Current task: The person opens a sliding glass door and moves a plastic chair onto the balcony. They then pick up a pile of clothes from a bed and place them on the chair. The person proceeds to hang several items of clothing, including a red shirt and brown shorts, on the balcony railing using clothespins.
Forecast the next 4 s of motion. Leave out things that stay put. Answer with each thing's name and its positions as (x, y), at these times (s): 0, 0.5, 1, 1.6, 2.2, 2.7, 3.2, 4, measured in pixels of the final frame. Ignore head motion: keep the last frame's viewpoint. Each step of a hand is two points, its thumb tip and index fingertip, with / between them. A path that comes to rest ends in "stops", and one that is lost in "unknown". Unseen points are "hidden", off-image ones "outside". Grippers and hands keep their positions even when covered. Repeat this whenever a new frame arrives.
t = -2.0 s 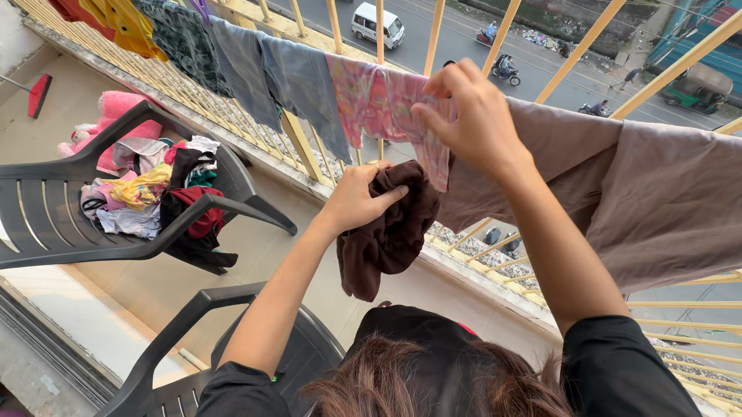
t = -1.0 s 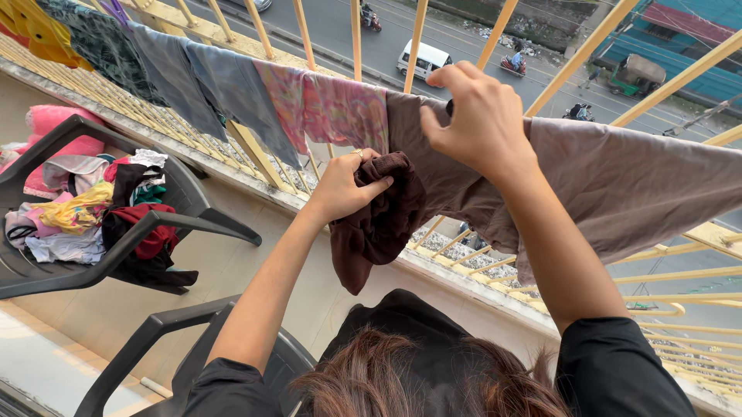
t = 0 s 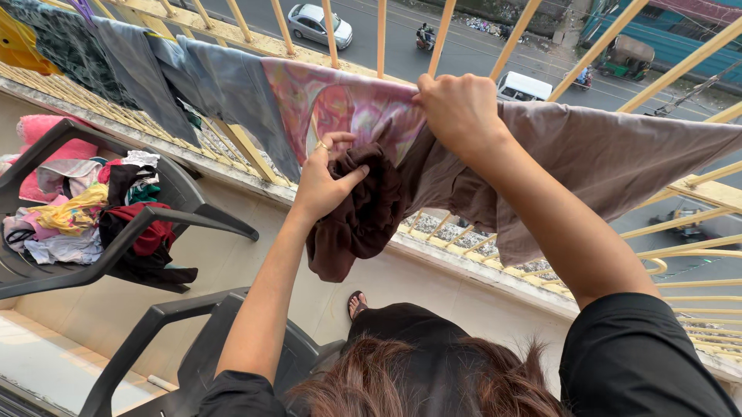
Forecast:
dark brown shorts: (357, 212) (446, 227) (473, 234) (377, 182) (379, 109) (398, 85) (393, 110) (367, 156)
pink patterned leggings: (342, 107) (614, 157) (577, 149) (486, 129) stops
taupe trousers: (556, 168) (714, 240) (621, 241) (520, 242) stops
left hand: (366, 170)/(354, 140) (465, 178)/(454, 148) (491, 184)/(487, 157) (346, 154)/(347, 82) (250, 44)/(250, 46) (283, 33)/(281, 21) (298, 75)/(283, 87) (239, 77)/(241, 90)
right hand: (413, 100)/(436, 96) (736, 113)/outside unknown

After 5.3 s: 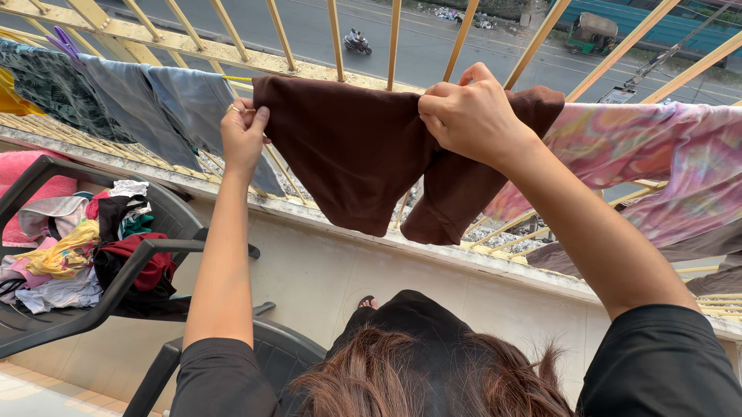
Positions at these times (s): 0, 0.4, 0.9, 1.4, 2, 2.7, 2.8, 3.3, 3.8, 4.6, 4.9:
dark brown shorts: (400, 145) (381, 127) (398, 147) (401, 134) (404, 138) (398, 147) (402, 141) (423, 124) (415, 137) (428, 125) (438, 129)
pink patterned leggings: (643, 156) (643, 156) (643, 156) (657, 173) (627, 164) stops
taupe trousers: (707, 253) (707, 253) (707, 253) outside (592, 236) stops
left hand: (264, 105)/(263, 106) (216, 50)/(208, 45) (333, 101)/(320, 111) (399, 140)/(388, 149) (404, 165)/(398, 168) (378, 140)/(397, 116) (376, 130)/(397, 107) (371, 66)/(382, 62) (403, 80)/(390, 93) (383, 58)/(375, 56) (407, 57)/(394, 50)
right hand: (422, 113)/(430, 114) (415, 75)/(427, 70) (533, 96)/(555, 94) (673, 123)/(678, 117) (517, 149)/(537, 123) (470, 154)/(459, 163) (470, 150)/(456, 161) (599, 80)/(609, 78) (525, 111)/(543, 96) (612, 86)/(620, 90) (657, 80)/(668, 84)

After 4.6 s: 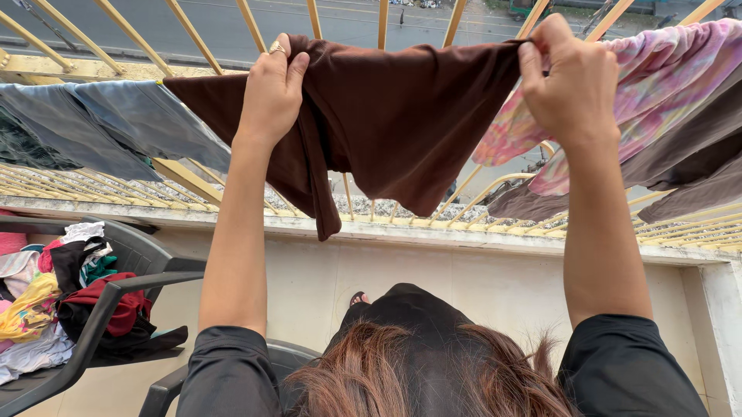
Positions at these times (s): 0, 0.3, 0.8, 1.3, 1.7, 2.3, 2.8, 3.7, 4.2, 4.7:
dark brown shorts: (365, 116) (377, 118) (352, 136) (359, 119) (359, 124) (314, 127) (338, 146) (338, 158) (338, 161) (340, 152)
light blue jeans: (104, 122) (104, 122) (104, 122) (104, 122) (104, 122) (104, 122) (104, 122) (104, 122) (89, 153) (102, 135)
left hand: (307, 55)/(300, 53) (331, 50)/(317, 44) (200, 108)/(181, 101) (227, 137)/(222, 135) (229, 141)/(229, 135) (144, 73)/(155, 53) (159, 88)/(162, 105) (150, 103)/(154, 118) (128, 103)/(138, 109) (169, 116)/(168, 110)
right hand: (530, 49)/(538, 52) (569, 37)/(579, 40) (372, 105)/(381, 101) (295, 142)/(311, 132) (292, 143)/(307, 138) (257, 38)/(265, 35) (314, 100)/(325, 84) (305, 120)/(303, 125) (320, 120)/(318, 119) (284, 117)/(279, 116)

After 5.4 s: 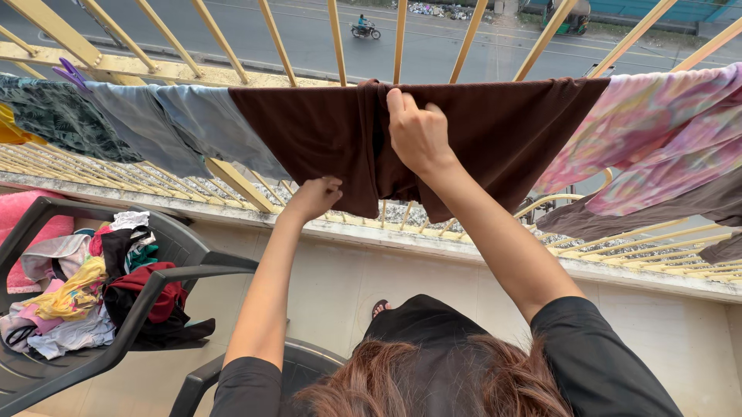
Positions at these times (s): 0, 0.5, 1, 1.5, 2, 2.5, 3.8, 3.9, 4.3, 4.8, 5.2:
dark brown shorts: (400, 141) (421, 149) (436, 153) (441, 158) (438, 157) (438, 198) stops
pink patterned leggings: (655, 133) (740, 122) (701, 155) outside outside outside hidden hidden hidden hidden hidden
taupe trousers: (678, 211) (678, 211) outside outside outside hidden hidden hidden hidden hidden hidden
black clothespin: hidden (579, 99) (710, 124) (652, 141) (596, 158) (328, 210) (102, 238) (112, 236) (151, 242) (148, 249) hidden
left hand: (341, 192)/(340, 181) (460, 106)/(469, 101) (538, 112)/(542, 97) (534, 110)/(529, 101) (443, 138)/(436, 104) (284, 217)/(278, 208) (63, 289)/(66, 290) (69, 287)/(72, 288) (92, 293)/(93, 296) (87, 304)/(85, 310) (91, 285)/(92, 288)
right hand: (392, 115)/(394, 106) (580, 78)/(578, 59) (701, 101)/(695, 95) (596, 107)/(597, 103) (565, 128)/(572, 134) (324, 220)/(317, 209) (98, 231)/(106, 228) (110, 231)/(117, 226) (148, 243)/(154, 238) (147, 251)/(154, 242) (140, 236)/(148, 233)

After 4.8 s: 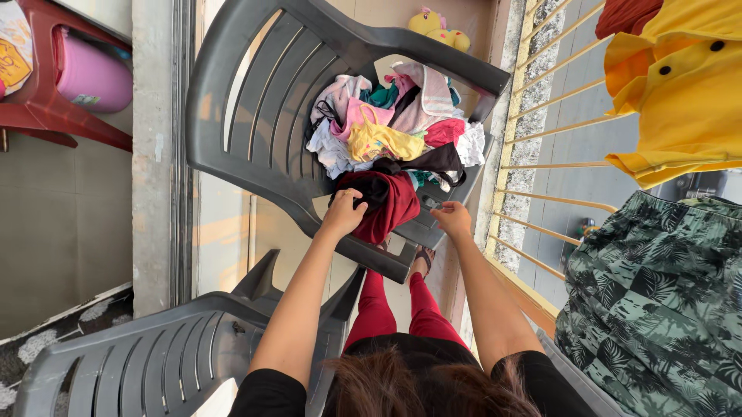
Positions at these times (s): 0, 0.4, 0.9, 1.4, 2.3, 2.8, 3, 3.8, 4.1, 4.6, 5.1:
purple clothespin: outside outside outside outside outside (571, 332) (495, 247) (436, 204) (437, 192) (437, 192) hidden
left hand: (364, 206)/(357, 197) (387, 210)/(383, 201) (545, 259)/(552, 254) outside outside (481, 265)/(498, 246) (413, 217)/(419, 196) (385, 202)/(389, 187) (382, 205)/(386, 189) (403, 219)/(407, 205) (576, 336)/(584, 334)
right hand: (432, 212)/(443, 207) (451, 222)/(456, 218) (566, 300)/(577, 288) outside outside (560, 336)/(582, 326) (488, 258)/(503, 245) (440, 206)/(440, 210) (441, 205)/(443, 207) (454, 242)/(455, 240) outside

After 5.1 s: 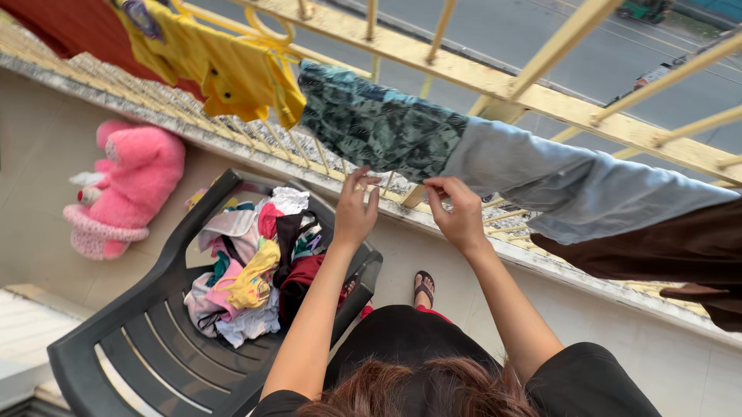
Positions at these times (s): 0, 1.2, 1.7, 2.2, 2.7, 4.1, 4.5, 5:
light blue jeans: (568, 185) (471, 226) (494, 169) (543, 150) (389, 166) outside outside outside
left hand: (376, 192)/(377, 185) (450, 199)/(437, 186) (554, 170)/(576, 138) (562, 268)/(571, 281) (374, 289)/(378, 265) outside outside outside
right hand: (430, 190)/(429, 183) (564, 258)/(583, 251) (581, 236)/(617, 217) (581, 211)/(702, 162) (447, 181)/(418, 173) outside outside outside

